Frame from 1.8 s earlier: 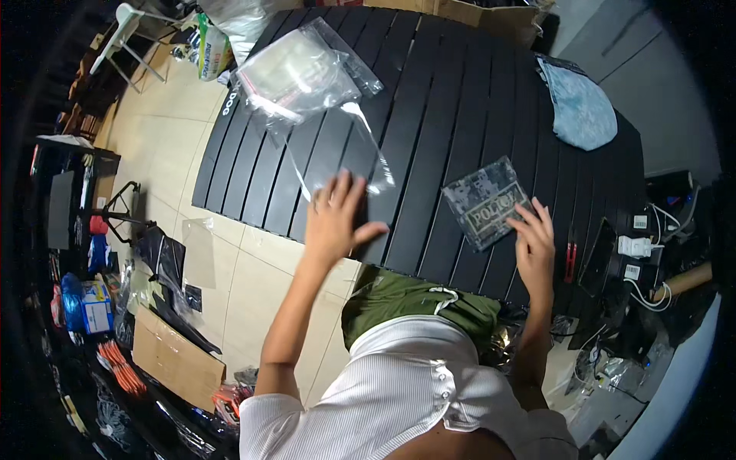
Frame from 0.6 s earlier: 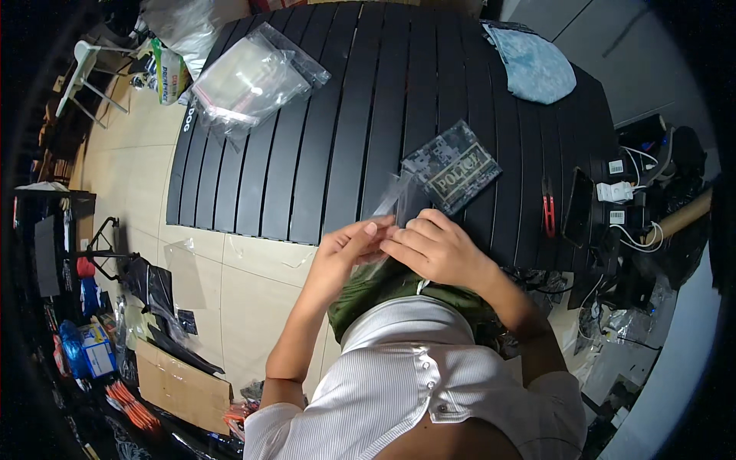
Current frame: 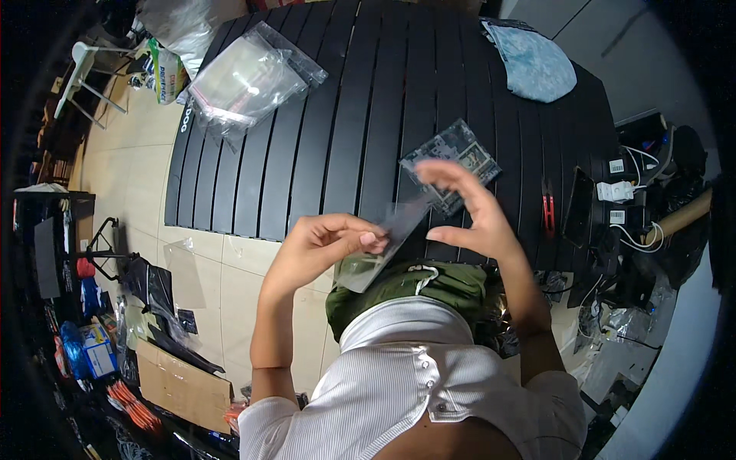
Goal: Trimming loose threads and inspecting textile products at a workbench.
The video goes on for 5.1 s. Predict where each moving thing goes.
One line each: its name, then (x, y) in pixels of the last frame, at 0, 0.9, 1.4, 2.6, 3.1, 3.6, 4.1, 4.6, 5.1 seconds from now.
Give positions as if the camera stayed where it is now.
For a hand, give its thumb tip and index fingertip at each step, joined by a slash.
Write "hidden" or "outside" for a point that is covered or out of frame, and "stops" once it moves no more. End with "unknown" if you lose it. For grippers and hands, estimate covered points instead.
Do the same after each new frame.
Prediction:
clear self-seal plastic bag: (385, 242) (392, 222) (375, 202) (379, 148) (363, 142) (391, 105) (370, 107) (393, 103) (414, 107)
folded camouflage POLICE cloth: (451, 167) (451, 167) (451, 167) (451, 167) (451, 167) (451, 164) (430, 148) (450, 151) (460, 198)
left hand: (366, 233)/(379, 230) (370, 211)/(382, 193) (358, 193)/(367, 152) (388, 249)/(403, 247) (335, 164)/(344, 160) (443, 153)/(427, 118) (438, 152)/(414, 115) (409, 136)/(406, 113) (406, 140)/(420, 120)
right hand: (427, 233)/(426, 189) (396, 244)/(388, 231) (379, 221)/(377, 202) (352, 189)/(340, 134) (438, 209)/(446, 184) (471, 175)/(480, 188) (454, 147)/(462, 151) (470, 148)/(457, 141) (499, 196)/(474, 186)

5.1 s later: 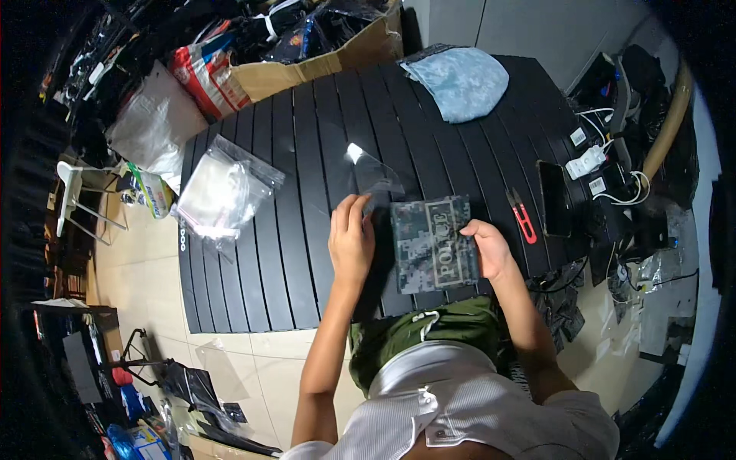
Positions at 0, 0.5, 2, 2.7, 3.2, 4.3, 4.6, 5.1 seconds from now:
clear self-seal plastic bag: (359, 184) (372, 197) (365, 224) (391, 259) (385, 273) (383, 285) (394, 302) (402, 266)
folded camouflage POLICE cloth: (434, 244) (430, 224) (403, 247) (395, 277) (376, 279) (369, 281) (373, 298) (394, 275)
left hand: (363, 216)/(367, 195) (382, 238)/(396, 202) (370, 285)/(344, 255) (396, 306)/(386, 269) (386, 306)/(382, 272) (354, 310)/(373, 274) (339, 299)/(368, 274) (367, 289)/(339, 266)
right hand: (466, 229)/(440, 230) (456, 211)/(432, 212) (428, 269)/(405, 237) (411, 315)/(399, 271) (402, 309)/(389, 270) (446, 282)/(447, 263) (427, 287)/(408, 285) (447, 236)/(444, 205)

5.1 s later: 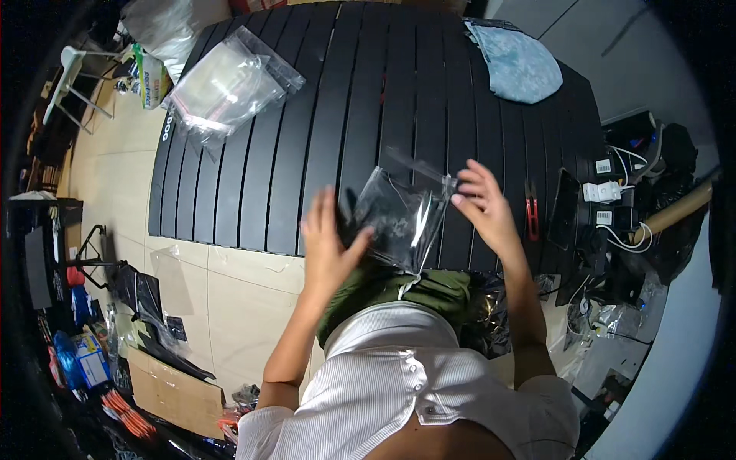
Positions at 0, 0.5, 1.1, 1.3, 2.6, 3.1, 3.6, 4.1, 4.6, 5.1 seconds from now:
clear self-seal plastic bag: (405, 214) (410, 204) (409, 207) (405, 211) (411, 213) (408, 212) (407, 208) (430, 188) (433, 191) (430, 194)
folded camouflage POLICE cloth: (400, 221) (404, 208) (399, 209) (396, 212) (404, 213) (403, 211) (403, 209) (423, 186) stops
left hand: (360, 227)/(336, 193) (397, 199)/(398, 174) (410, 186)/(425, 171) (407, 185)/(423, 172) (409, 165)/(396, 163) (409, 159)/(401, 161) (414, 161)/(411, 163) (387, 172)/(394, 161) (415, 209)/(410, 170) (422, 217)/(414, 168)
right hand: (460, 199)/(466, 167) (436, 212)/(435, 201) (446, 242)/(422, 224) (442, 244)/(416, 233) (426, 184)/(437, 177) (423, 188)/(426, 184) (423, 192)/(420, 177) (451, 187)/(457, 174) (468, 221)/(456, 199) (466, 217)/(449, 178)

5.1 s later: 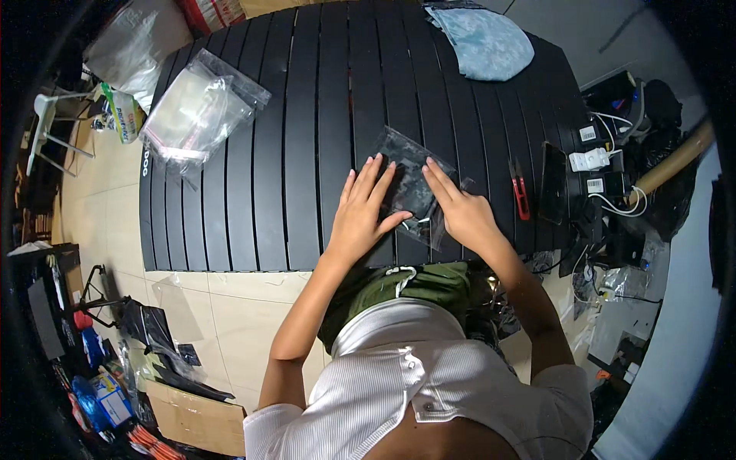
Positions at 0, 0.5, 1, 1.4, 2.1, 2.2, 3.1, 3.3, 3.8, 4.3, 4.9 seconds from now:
clear self-seal plastic bag: (413, 189) (418, 183) (416, 184) (418, 184) (402, 183) (404, 183) (431, 212) (416, 204) (402, 196) (434, 156) (405, 174)
folded camouflage POLICE cloth: (407, 184) (412, 179) (411, 181) (412, 181) (401, 179) (403, 179) (429, 223) (415, 215) (401, 204) (434, 151) (408, 164)
left hand: (407, 213)/(392, 165) (368, 176)/(367, 151) (351, 171)/(366, 150) (377, 181)/(373, 153) (431, 265)/(447, 230) (430, 270)/(444, 241) (369, 161)/(371, 153) (368, 149)/(371, 149) (364, 160)/(356, 143) (370, 169)/(371, 156) (354, 202)/(342, 179)
right hand: (452, 206)/(430, 170) (441, 231)/(407, 221) (441, 230)/(396, 218) (448, 234)/(414, 220) (479, 203)/(458, 190) (483, 198)/(460, 189) (517, 160)/(510, 163) (481, 143)/(474, 136) (438, 164)/(441, 145) (486, 173)/(493, 165) (427, 210)/(426, 176)

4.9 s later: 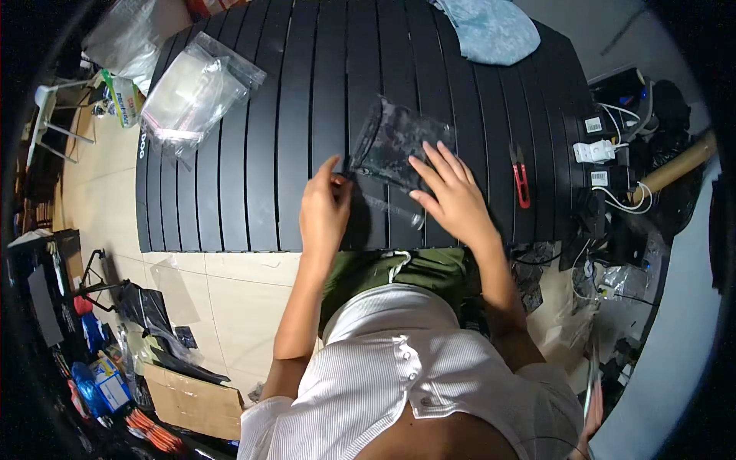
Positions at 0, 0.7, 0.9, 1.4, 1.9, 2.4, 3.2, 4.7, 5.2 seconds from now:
clear self-seal plastic bag: (399, 155) (387, 213) (384, 214) (386, 215) (390, 212) (393, 211) (387, 210) (386, 202) (392, 203)
folded camouflage POLICE cloth: (403, 145) (389, 223) (385, 224) (388, 223) (392, 220) (394, 220) (389, 218) (387, 209) (392, 210)
thin translucent adhesive backing strip: hidden hidden hidden hidden (372, 167) (380, 160) (435, 140) hidden hidden
left hand: (347, 182)/(334, 159) (338, 184)/(327, 184) (345, 190)/(337, 179) (352, 187)/(338, 158) (353, 189)/(334, 158) (347, 180)/(332, 155) (334, 181)/(322, 165) (369, 185)/(360, 165) (397, 177)/(381, 173)
right hand: (421, 192)/(422, 158) (411, 233)/(410, 209) (411, 215)/(409, 203) (366, 184)/(362, 173) (399, 157)/(400, 154) (413, 170)/(410, 156) (477, 124)/(477, 121) (497, 265)/(494, 266) (465, 234)/(475, 222)

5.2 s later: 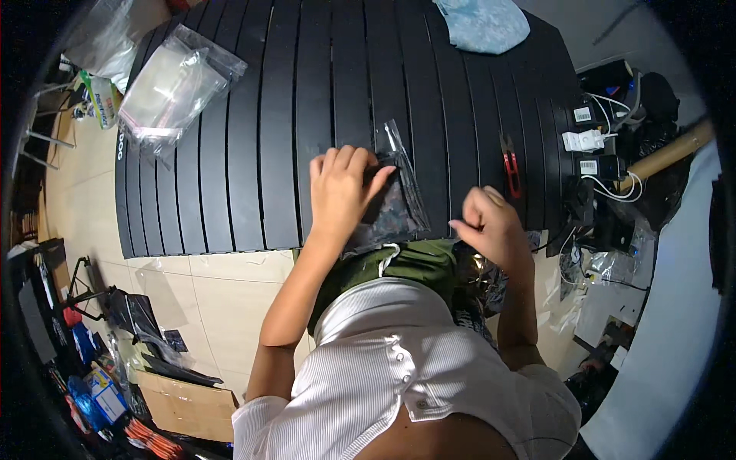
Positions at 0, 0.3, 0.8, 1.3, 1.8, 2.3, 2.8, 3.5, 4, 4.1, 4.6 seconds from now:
thin translucent adhesive backing strip: hidden hidden (449, 183) (459, 202) (467, 220) (463, 242) hidden hidden hidden hidden hidden
left hand: (387, 168)/(370, 164) (400, 167)/(384, 166) (386, 169)/(366, 165) (400, 167)/(381, 163) (367, 167)/(358, 157) (439, 234)/(443, 223) (200, 291)/(181, 286) (224, 270)/(197, 264) (259, 271)/(254, 281) (270, 269)/(260, 282) (334, 218)/(324, 204)
right hand: (458, 225)/(468, 213) (418, 183)/(425, 154) (444, 183)/(445, 176) (468, 265)/(469, 261) (477, 230)/(495, 233) (449, 260)/(486, 249) (439, 193)/(448, 194) (387, 171)/(388, 160) (426, 182)/(420, 174) (414, 178)/(411, 166) (394, 181)/(398, 165)

